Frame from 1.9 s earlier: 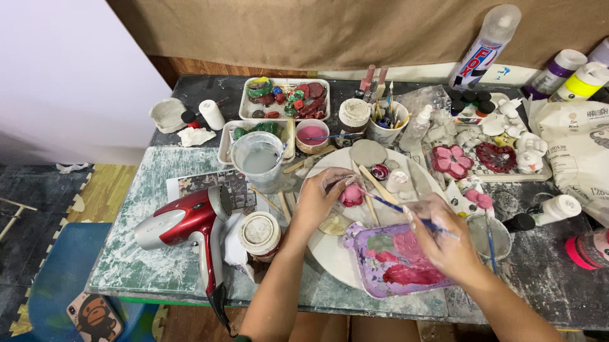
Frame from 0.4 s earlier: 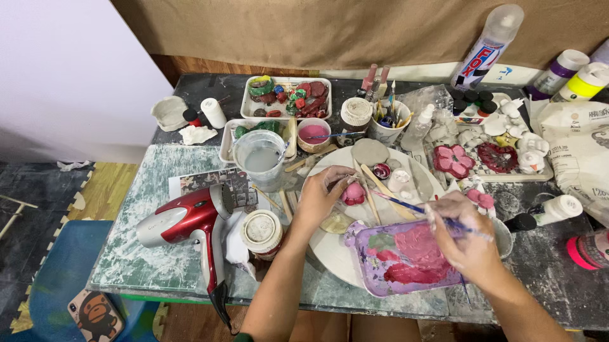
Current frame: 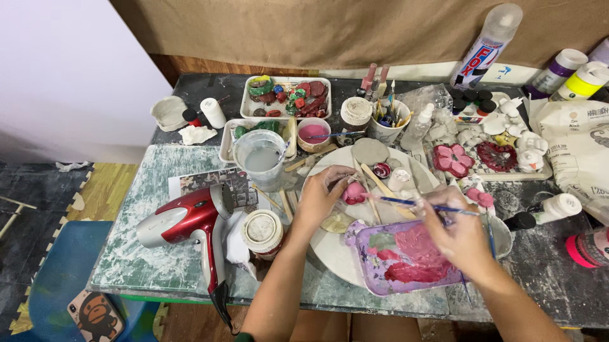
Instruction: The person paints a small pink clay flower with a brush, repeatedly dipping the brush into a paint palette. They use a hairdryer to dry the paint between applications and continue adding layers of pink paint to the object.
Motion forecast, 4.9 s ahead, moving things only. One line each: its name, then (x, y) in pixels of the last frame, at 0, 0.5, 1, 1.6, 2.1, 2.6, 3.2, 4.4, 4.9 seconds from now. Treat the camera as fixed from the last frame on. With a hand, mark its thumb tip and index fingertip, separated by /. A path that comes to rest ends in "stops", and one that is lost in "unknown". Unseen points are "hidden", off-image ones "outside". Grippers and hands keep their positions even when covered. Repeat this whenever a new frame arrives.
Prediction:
blue paintbrush with pink tip: (423, 205) (426, 197) (422, 186) (420, 168) (420, 167) (422, 179) (421, 187) (412, 225) (415, 214)
right hand: (423, 208)/(428, 207) (435, 197)/(441, 196) (430, 188)/(434, 186) (426, 163)/(431, 162) (424, 164)/(431, 163) (434, 179)/(435, 174) (432, 189)/(436, 184) (409, 223)/(418, 226) (420, 217)/(426, 216)

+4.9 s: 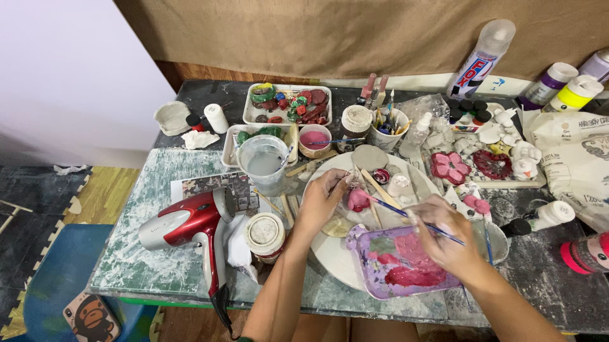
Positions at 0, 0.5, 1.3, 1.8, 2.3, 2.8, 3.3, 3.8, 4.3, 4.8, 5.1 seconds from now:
blue paintbrush with pink tip: (411, 218) (423, 220) (416, 206) (427, 189) (416, 180) (418, 193) (425, 199) (425, 194) (400, 229) (413, 230) (406, 225)
right hand: (416, 220)/(422, 219) (427, 227)/(431, 220) (423, 210)/(425, 207) (439, 187)/(445, 191) (419, 177)/(425, 177) (424, 196)/(427, 193) (437, 203)/(439, 196) (434, 197)/(440, 190) (403, 237)/(413, 234) (416, 236)/(423, 234) (406, 230)/(412, 227)

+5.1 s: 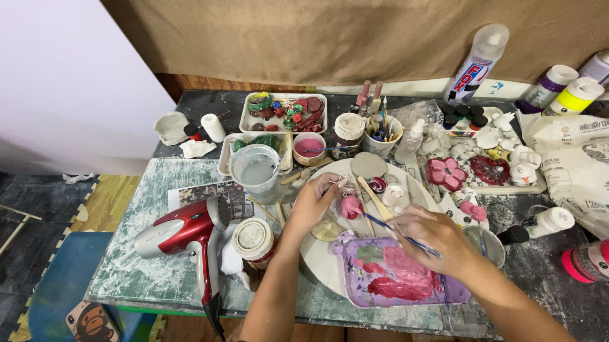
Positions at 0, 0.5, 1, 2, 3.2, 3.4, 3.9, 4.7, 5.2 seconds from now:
blue paintbrush with pink tip: (398, 232) (405, 229) (414, 225) (414, 234) (406, 222) (405, 226) (406, 222) (435, 221) (425, 224)
right hand: (399, 237)/(403, 234) (411, 236)/(415, 229) (420, 226)/(425, 225) (407, 235)/(410, 235) (412, 229)/(410, 223) (413, 235)/(409, 226) (412, 227)/(409, 222) (462, 230)/(463, 218) (441, 240)/(443, 227)

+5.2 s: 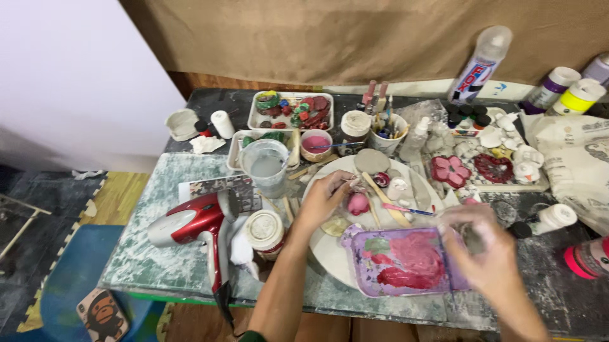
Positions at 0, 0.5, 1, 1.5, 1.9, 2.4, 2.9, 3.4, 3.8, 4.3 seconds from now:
red and silver hairdryer: (202, 219) (202, 219) (201, 221) (152, 218) (523, 186) (570, 223) (471, 170) (405, 170) (392, 166) (384, 171)
left hand: (349, 186)/(353, 180) (350, 187)/(353, 178) (352, 185)/(354, 181) (349, 186)/(354, 182) (349, 183)/(352, 178) (349, 182)/(352, 180) (343, 181)/(345, 174) (334, 177)/(331, 172) (332, 178)/(324, 169) (332, 181)/(329, 175)
right hand: (444, 231)/(446, 218) (272, 273)/(266, 249) (204, 258)/(235, 218) (185, 269)/(188, 246) (478, 240)/(435, 212) (526, 267)/(489, 260) (448, 237)/(485, 211) (419, 230)/(449, 187) (413, 222)/(439, 182) (411, 229)/(430, 180)

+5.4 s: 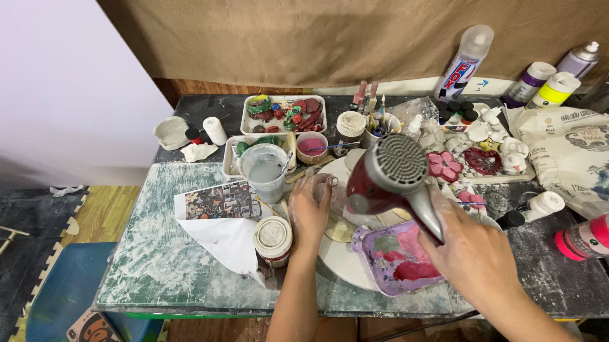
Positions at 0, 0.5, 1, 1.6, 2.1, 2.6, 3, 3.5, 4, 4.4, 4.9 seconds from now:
red and silver hairdryer: (388, 178) (390, 173) (395, 194) (415, 172) (391, 185) (393, 178) (394, 171) (398, 170) (401, 177) (426, 180) (389, 182)
right hand: (420, 234)/(435, 182) (417, 228)/(436, 181) (422, 247)/(442, 207) (429, 228)/(457, 192) (415, 237)/(436, 198) (419, 232)/(439, 189) (416, 223)/(437, 184) (419, 225)/(441, 183) (425, 232)/(445, 189) (437, 235)/(465, 198) (414, 234)/(435, 189)

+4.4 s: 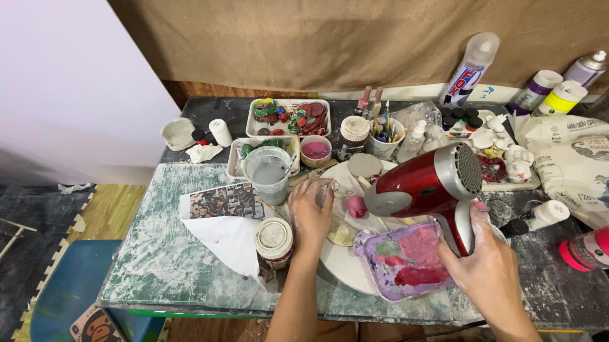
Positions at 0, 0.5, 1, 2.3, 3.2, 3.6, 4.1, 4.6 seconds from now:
red and silver hairdryer: (428, 184) (391, 186) (416, 176) (399, 181) (397, 187) (395, 184) (463, 173) (300, 180)
right hand: (439, 239)/(467, 203) (415, 238)/(436, 194) (432, 229)/(459, 193) (421, 234)/(442, 195) (421, 238)/(440, 196) (418, 235)/(437, 192) (461, 233)/(495, 200) (313, 259)/(322, 222)

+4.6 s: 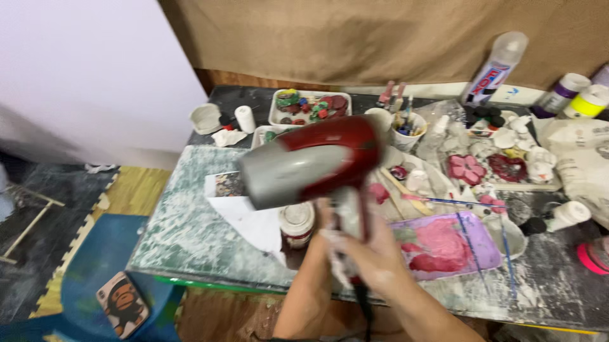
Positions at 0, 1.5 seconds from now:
red and silver hairdryer: (324, 163) (242, 192)
right hand: (333, 236)/(342, 203) (400, 311)/(386, 286)

